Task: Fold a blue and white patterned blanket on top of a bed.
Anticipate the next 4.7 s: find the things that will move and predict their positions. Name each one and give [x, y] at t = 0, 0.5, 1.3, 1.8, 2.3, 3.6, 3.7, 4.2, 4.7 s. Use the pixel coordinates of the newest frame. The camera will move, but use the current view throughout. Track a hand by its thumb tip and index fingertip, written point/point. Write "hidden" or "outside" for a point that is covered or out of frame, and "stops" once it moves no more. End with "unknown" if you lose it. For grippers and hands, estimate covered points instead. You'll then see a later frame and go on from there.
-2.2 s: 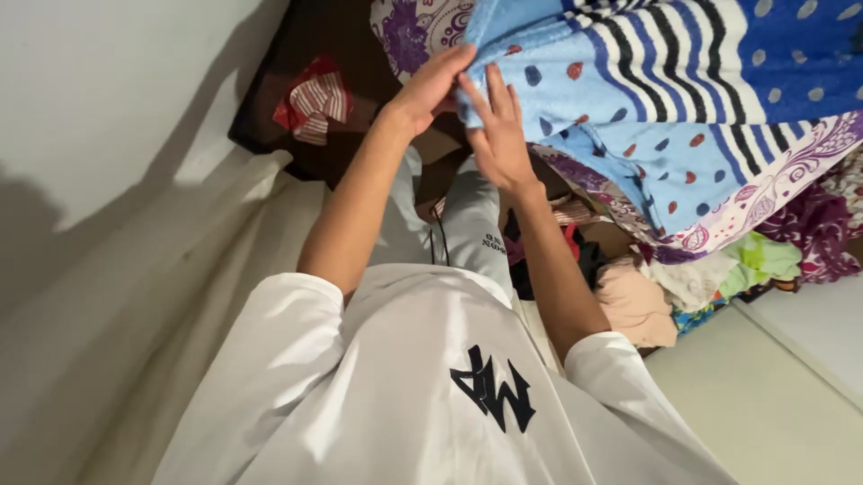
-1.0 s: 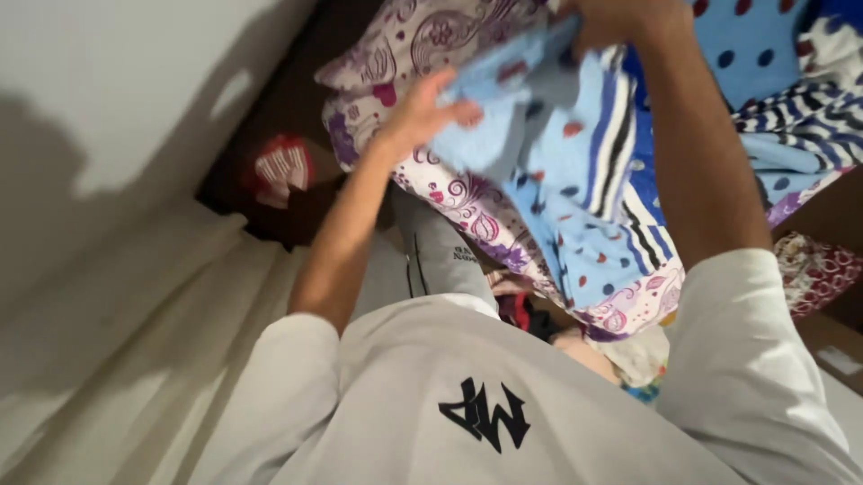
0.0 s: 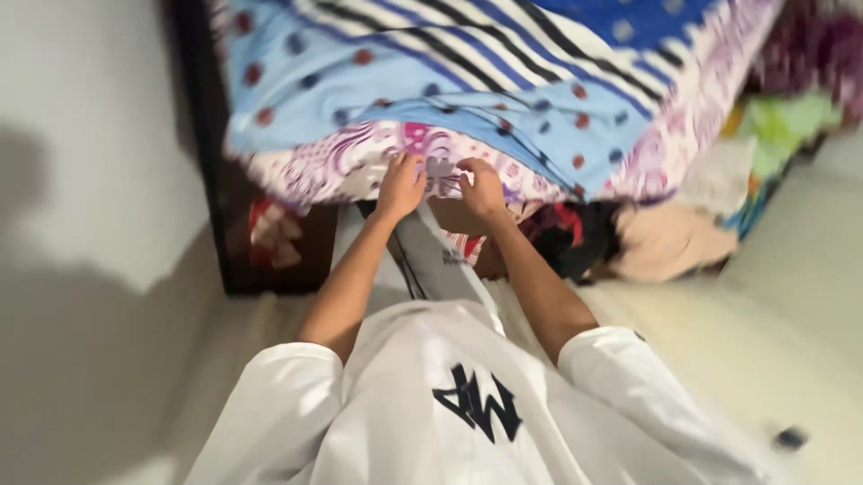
blue and white patterned blanket: [472, 61] [476, 83] [509, 81] [487, 86] outside stops
left hand: [422, 171]/[420, 155] [419, 101]/[430, 81] [304, 102]/[308, 78] [304, 134]/[301, 92] [410, 232]/[406, 211] [289, 77]/[297, 73] [296, 15]/[307, 17] outside outside
right hand: [464, 173]/[461, 162] [516, 123]/[516, 111] [590, 129]/[592, 126] [563, 175]/[564, 155] [452, 216]/[447, 199] [367, 142]/[375, 136] [364, 119]/[372, 114] outside outside

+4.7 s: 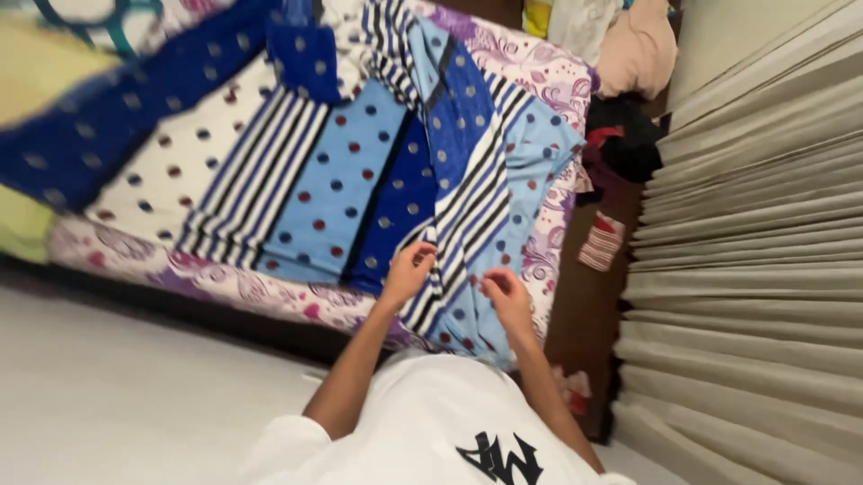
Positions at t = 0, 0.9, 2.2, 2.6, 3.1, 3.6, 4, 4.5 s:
blue and white patterned blanket: [330, 168] [330, 168] [330, 168] [307, 163] [292, 132] [263, 99] [274, 99] [267, 103]
left hand: [432, 254]/[433, 249] [315, 236]/[320, 235] [309, 169]/[310, 144] [312, 159]/[311, 152] [261, 126]/[251, 110] [128, 74]/[151, 76] [156, 81]/[168, 71] [168, 23]/[174, 19]
right hand: [485, 280]/[483, 275] [385, 223]/[384, 221] [337, 127]/[342, 109] [316, 116]/[315, 111] [244, 144]/[236, 133] [221, 101]/[220, 91] [177, 85]/[191, 64] [184, 76]/[177, 49]

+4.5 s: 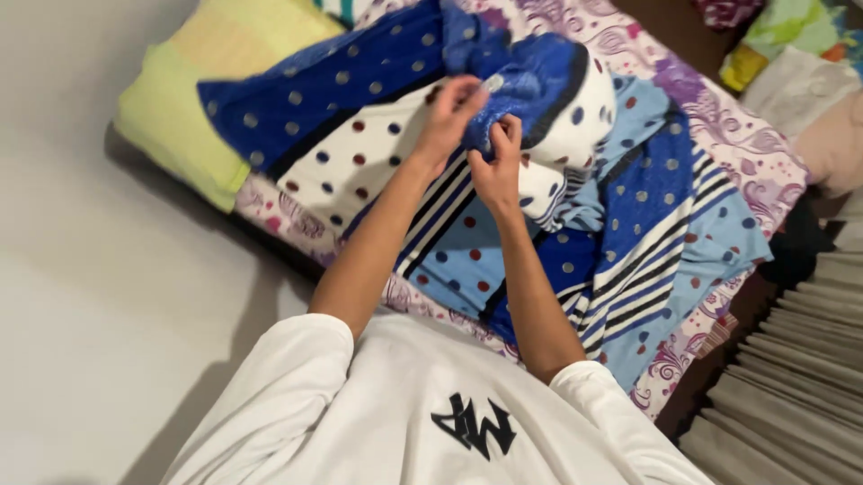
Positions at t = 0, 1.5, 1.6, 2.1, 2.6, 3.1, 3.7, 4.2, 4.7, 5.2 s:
blue and white patterned blanket: [526, 182] [435, 140] [415, 132] [360, 98] [364, 102] [396, 126] [448, 161] [458, 155] [449, 155] [477, 176]
left hand: [481, 94]/[478, 81] [322, 131]/[305, 102] [303, 130]/[286, 103] [241, 107]/[231, 97] [223, 92]/[213, 89] [238, 97]/[205, 84] [365, 196]/[371, 184] [343, 206]/[347, 197] [324, 220]/[322, 217] [340, 225]/[329, 224]
right hand: [475, 151]/[482, 125] [354, 96]/[355, 112] [324, 108]/[325, 125] [244, 74]/[252, 82] [245, 84]/[249, 95] [326, 149]/[329, 147] [386, 201]/[387, 194] [380, 214]/[380, 209] [358, 242]/[358, 234] [399, 257]/[393, 238]

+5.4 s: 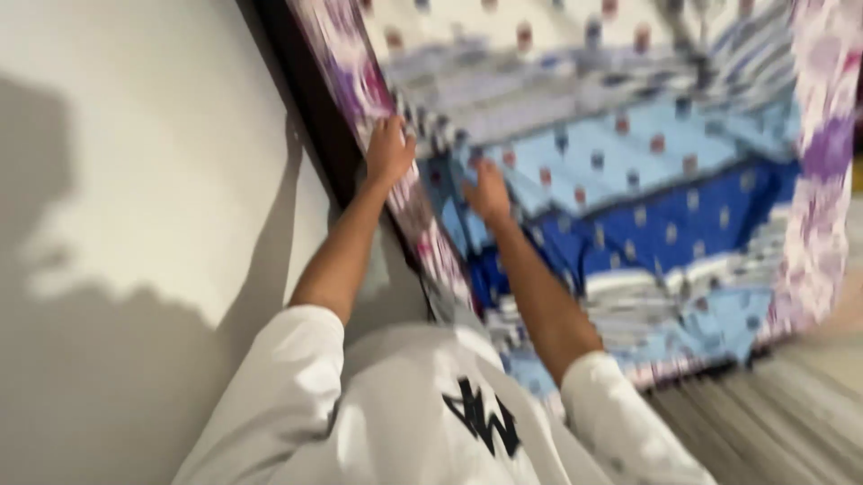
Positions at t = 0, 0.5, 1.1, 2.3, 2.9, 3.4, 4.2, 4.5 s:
blue and white patterned blanket: [593, 155] [608, 190] [607, 201] [617, 310] [627, 328] [634, 365] [625, 372] [630, 363]
left hand: [411, 132]/[401, 117] [479, 186]/[469, 183] [462, 206]/[459, 207] [511, 339]/[503, 333] [555, 403]/[531, 366] [549, 429]/[547, 418] [557, 474]/[557, 467] [547, 460]/[542, 452]
right hand: [464, 181]/[470, 163] [488, 219]/[513, 197] [467, 259]/[473, 247] [533, 336]/[550, 332] [566, 368]/[570, 363] [561, 439]/[574, 418] [552, 456]/[566, 449] [558, 450]/[567, 448]

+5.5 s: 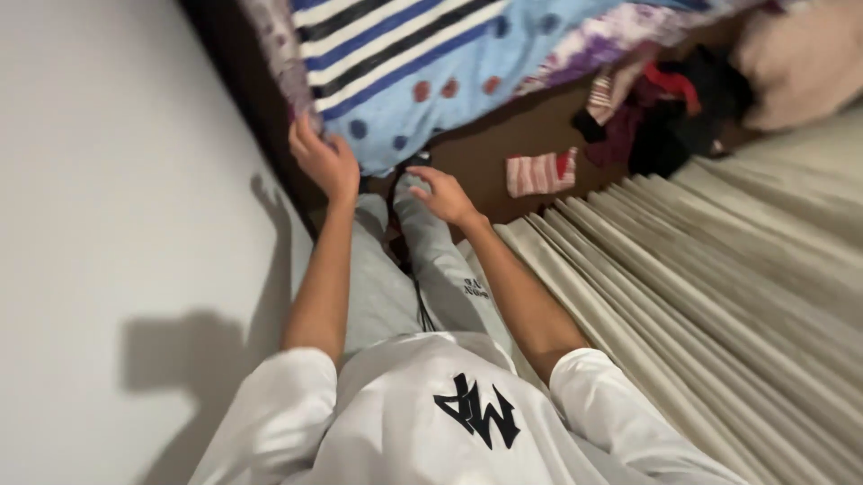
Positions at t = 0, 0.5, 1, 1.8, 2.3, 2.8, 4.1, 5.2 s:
blue and white patterned blanket: [418, 54] [418, 54] [418, 54] outside outside [598, 1] outside outside
left hand: [337, 134]/[310, 115] [546, 144]/[552, 121] [683, 12]/outside outside outside outside [587, 109]/[578, 106] [386, 126]/[356, 116]
right hand: [413, 190]/[411, 169] [604, 146]/[610, 136] outside [724, 17]/outside outside outside [675, 83]/[668, 76] [527, 68]/[518, 62]

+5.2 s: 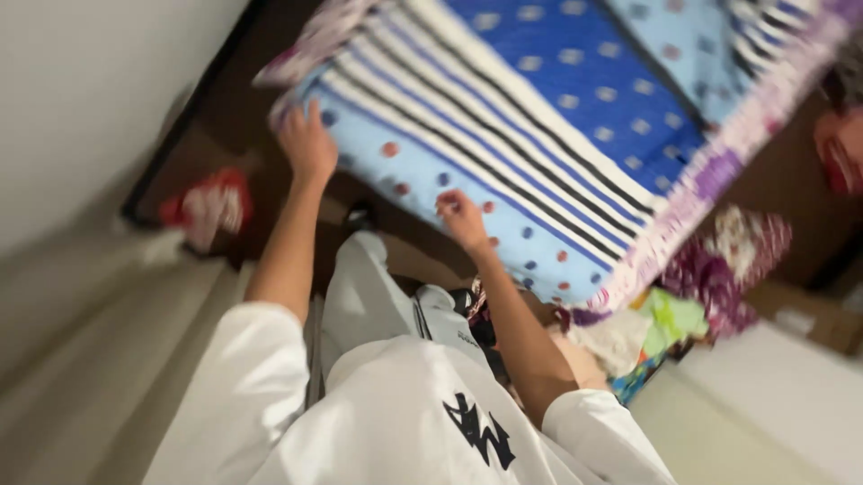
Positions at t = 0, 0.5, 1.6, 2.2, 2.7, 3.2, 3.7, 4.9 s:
blue and white patterned blanket: [566, 115] [566, 115] [566, 115] [566, 115] [566, 115] [735, 29] outside outside
left hand: [325, 134]/[316, 102] [556, 299]/[574, 277] [772, 306]/[782, 294] [849, 175]/[854, 153] outside outside outside outside
right hand: [441, 205]/[440, 197] [600, 330]/[600, 322] [830, 353]/[829, 346] outside outside outside outside outside

